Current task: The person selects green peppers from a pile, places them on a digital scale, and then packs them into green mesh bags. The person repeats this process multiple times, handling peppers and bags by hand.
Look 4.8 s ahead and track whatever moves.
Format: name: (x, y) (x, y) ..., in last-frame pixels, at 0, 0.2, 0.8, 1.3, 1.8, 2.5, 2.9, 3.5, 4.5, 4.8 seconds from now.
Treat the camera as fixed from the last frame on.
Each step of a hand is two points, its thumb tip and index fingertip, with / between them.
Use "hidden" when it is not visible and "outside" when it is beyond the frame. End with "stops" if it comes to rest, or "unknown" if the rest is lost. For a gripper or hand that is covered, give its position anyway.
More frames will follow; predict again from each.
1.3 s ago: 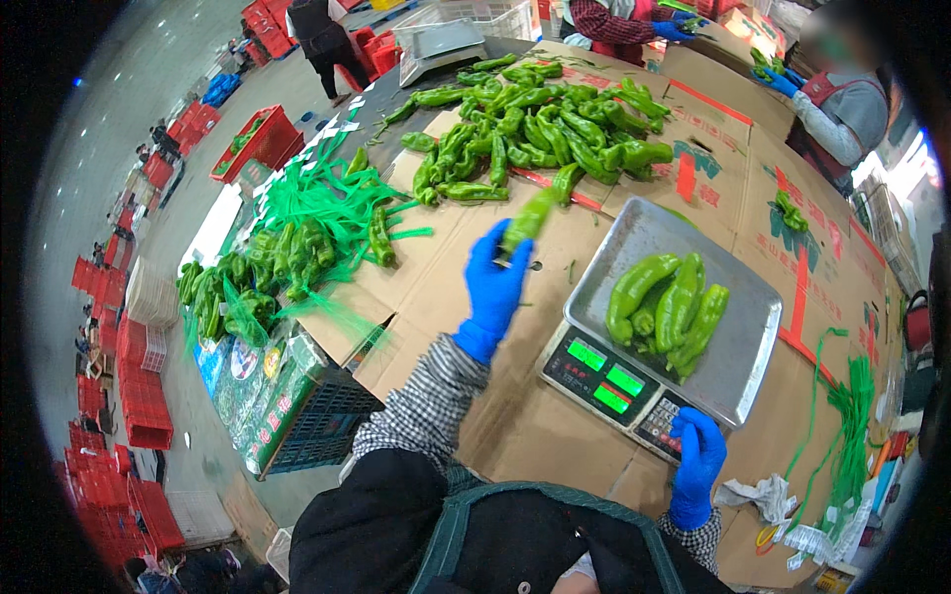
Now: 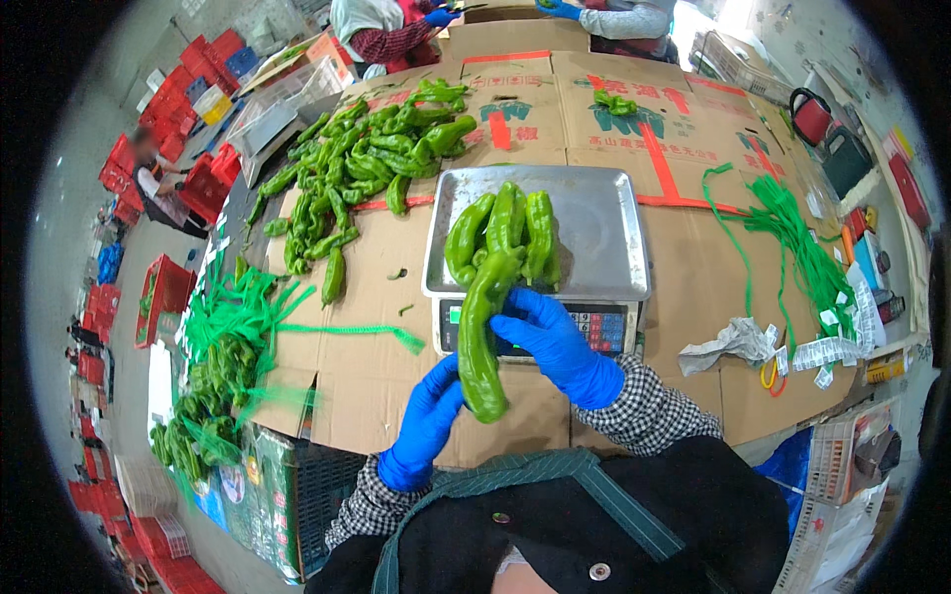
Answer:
long green pepper: (478, 333) (488, 314) (477, 216) (471, 231) stops
green mesh bag with white tag: (734, 241) (734, 241) (734, 241) (734, 241) (723, 230) (575, 425) (518, 369) (492, 376) (417, 397) (421, 388)
left hand: (462, 378)/(473, 353) (485, 364)/(486, 325) (480, 238)/(453, 211) (434, 288)/(432, 259) (486, 354)/(492, 338) (537, 383)/(523, 331) (458, 415)/(438, 395) (375, 401)/(377, 399) (470, 394)/(479, 379) (454, 392)/(465, 383)
right hand: (492, 321)/(479, 299) (498, 313)/(488, 293) (563, 277)/(560, 261) (551, 307)/(547, 290) (738, 276)/(747, 276) (503, 394)/(492, 338) (498, 377)/(479, 374) (696, 234)/(676, 251) (461, 376)/(444, 365) (474, 378)/(470, 374)

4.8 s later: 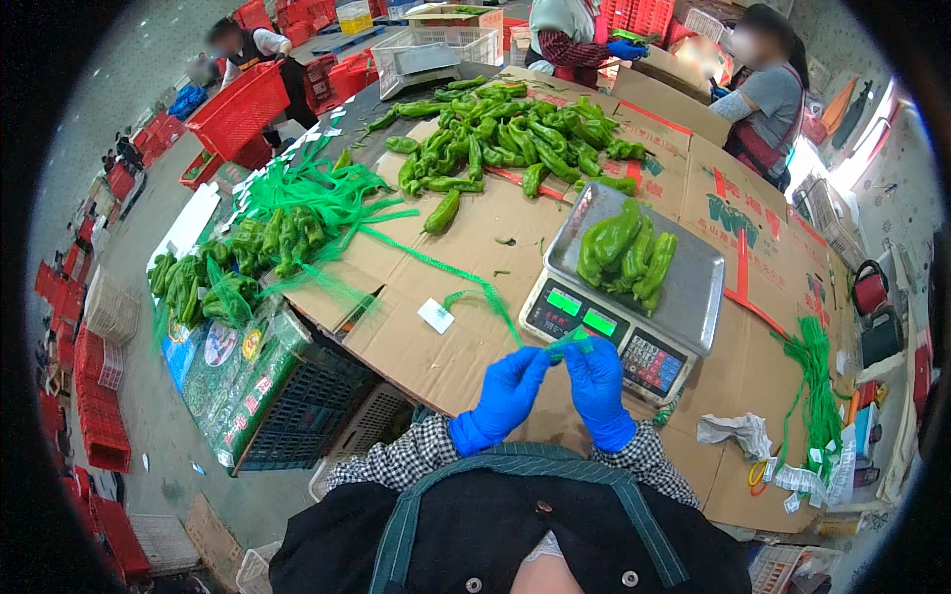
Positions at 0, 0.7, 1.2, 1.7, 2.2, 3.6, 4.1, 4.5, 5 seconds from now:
green mesh bag with white tag: (517, 339) (503, 326) (510, 336) (526, 355) (543, 355) (531, 380) (541, 405) (531, 394) (555, 384)
left hand: (538, 357)/(547, 355) (536, 351)/(531, 334) (528, 357)/(531, 349) (543, 391)/(545, 401) (511, 375)/(529, 392) (500, 349)/(496, 372) (493, 345)/(518, 360) (504, 362)/(518, 371) (488, 379)/(505, 389)
right hand: (564, 352)/(559, 348) (566, 371)/(558, 365) (566, 361)/(564, 378) (618, 335)/(619, 346) (638, 331)/(630, 323) (592, 376)/(581, 388) (605, 387)/(597, 395) (603, 374)/(586, 378) (611, 347)/(592, 355)

